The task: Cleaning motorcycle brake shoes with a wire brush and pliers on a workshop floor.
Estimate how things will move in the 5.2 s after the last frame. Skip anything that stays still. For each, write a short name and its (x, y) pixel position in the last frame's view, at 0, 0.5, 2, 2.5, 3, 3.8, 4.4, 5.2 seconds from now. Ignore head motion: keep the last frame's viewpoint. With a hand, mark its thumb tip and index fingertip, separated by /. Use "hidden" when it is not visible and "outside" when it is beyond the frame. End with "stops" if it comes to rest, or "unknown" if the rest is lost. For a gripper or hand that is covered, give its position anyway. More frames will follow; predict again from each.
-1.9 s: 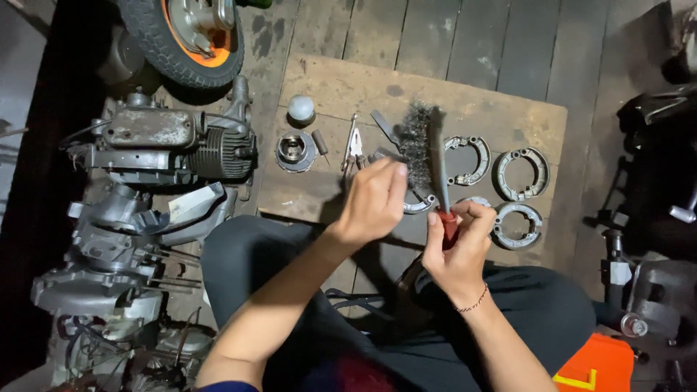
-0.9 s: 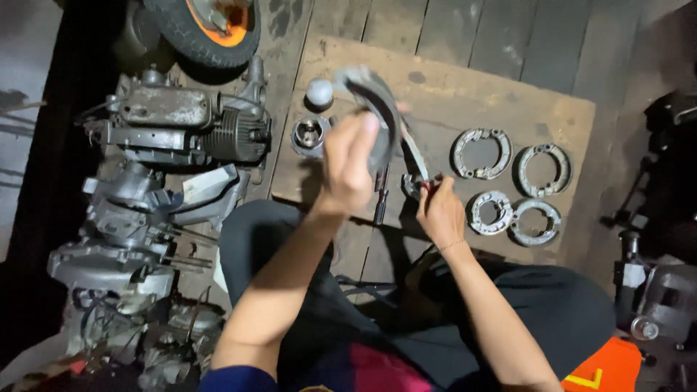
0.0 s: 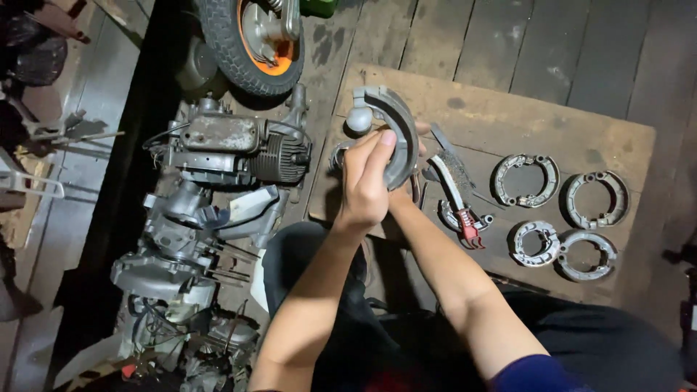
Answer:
curved grey brake shoe: (403, 125) (423, 120) (558, 150) (561, 149) (558, 146) (549, 136) (522, 127) (526, 132)
small knife with grey-brown cylindrical handle: hidden hidden (680, 235) (641, 233) (636, 226) (637, 238) (633, 190) (636, 189)
left hand: (396, 132)/(423, 159) (423, 121)/(434, 168) (555, 168)/(577, 183) (558, 177)/(573, 186) (554, 170)/(564, 183) (547, 161)/(559, 172) (518, 144)/(531, 154) (520, 151)/(531, 161)
right hand: (385, 143)/(387, 133) (412, 137)/(410, 137) (599, 220)/(639, 228) (590, 228)/(644, 238) (579, 222)/(632, 234) (577, 228)/(622, 239) (523, 198)/(567, 203) (519, 192)/(557, 209)

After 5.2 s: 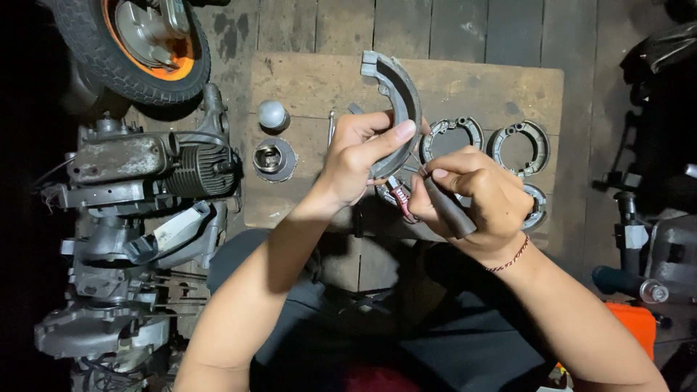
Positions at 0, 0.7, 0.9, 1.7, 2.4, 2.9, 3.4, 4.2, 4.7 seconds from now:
left hand: (404, 130)/(422, 136) (404, 132)/(421, 136) (405, 133)/(418, 140) (409, 116)/(414, 142) (406, 115)/(410, 142) (411, 119)/(410, 144) (410, 124)/(402, 150) (407, 127)/(397, 151) (413, 126)/(401, 152)
right hand: (415, 174)/(449, 187) (415, 175)/(444, 194) (418, 174)/(446, 191) (417, 175)/(429, 192) (413, 173)/(426, 183) (415, 173)/(427, 185) (413, 179)/(428, 186) (418, 177)/(426, 177) (415, 184)/(425, 184)

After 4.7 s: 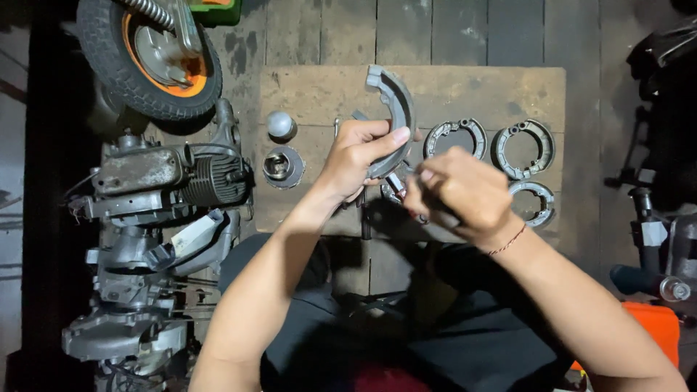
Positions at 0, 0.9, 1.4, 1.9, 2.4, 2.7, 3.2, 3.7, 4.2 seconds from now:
curved grey brake shoe: (401, 113) (404, 116) (405, 119) (407, 123) (408, 123) (409, 125) (408, 123) (409, 124) (418, 130)
small knife with grey-brown cylindrical handle: (431, 197) (434, 203) (439, 195) (445, 195) (446, 191) stops
left hand: (409, 127)/(399, 153) (411, 130)/(404, 153) (408, 133)/(400, 157) (406, 143)/(397, 162) (408, 144)/(396, 164) (408, 143)/(399, 162) (410, 142)/(402, 163) (415, 141)/(405, 165) (427, 146)/(412, 172)
right hand: (411, 183)/(422, 182) (414, 181)/(429, 190) (418, 177)/(434, 182) (424, 171)/(440, 179) (429, 164)/(441, 176) (430, 164)/(441, 173) (427, 165)/(440, 174) (433, 156)/(435, 175) (441, 157)/(439, 169)

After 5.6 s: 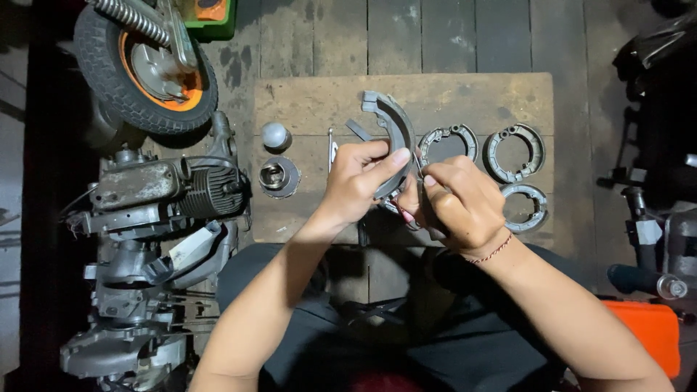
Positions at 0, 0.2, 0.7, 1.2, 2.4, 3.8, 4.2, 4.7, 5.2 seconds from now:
curved grey brake shoe: (400, 134) (405, 142) (410, 146) (408, 145) (410, 143) (422, 155) (421, 152) (427, 158) (422, 158)
small knife with grey-brown cylindrical handle: (427, 204) (430, 201) (437, 200) (433, 204) (437, 204) (443, 201) (449, 207) (452, 202) (453, 209)
left hand: (402, 156)/(409, 176) (426, 154)/(404, 186) (416, 170)/(392, 195) (426, 161)/(402, 193) (409, 168)/(409, 185) (424, 184)/(404, 206) (424, 181)/(411, 205) (427, 187)/(405, 205) (424, 189)/(400, 210)
right hand: (416, 176)/(423, 187) (418, 182)/(425, 185) (424, 165)/(438, 181) (424, 168)/(434, 183) (423, 173)/(436, 185) (427, 167)/(445, 180) (431, 172)/(449, 185) (436, 166)/(453, 180) (434, 172)/(453, 185)

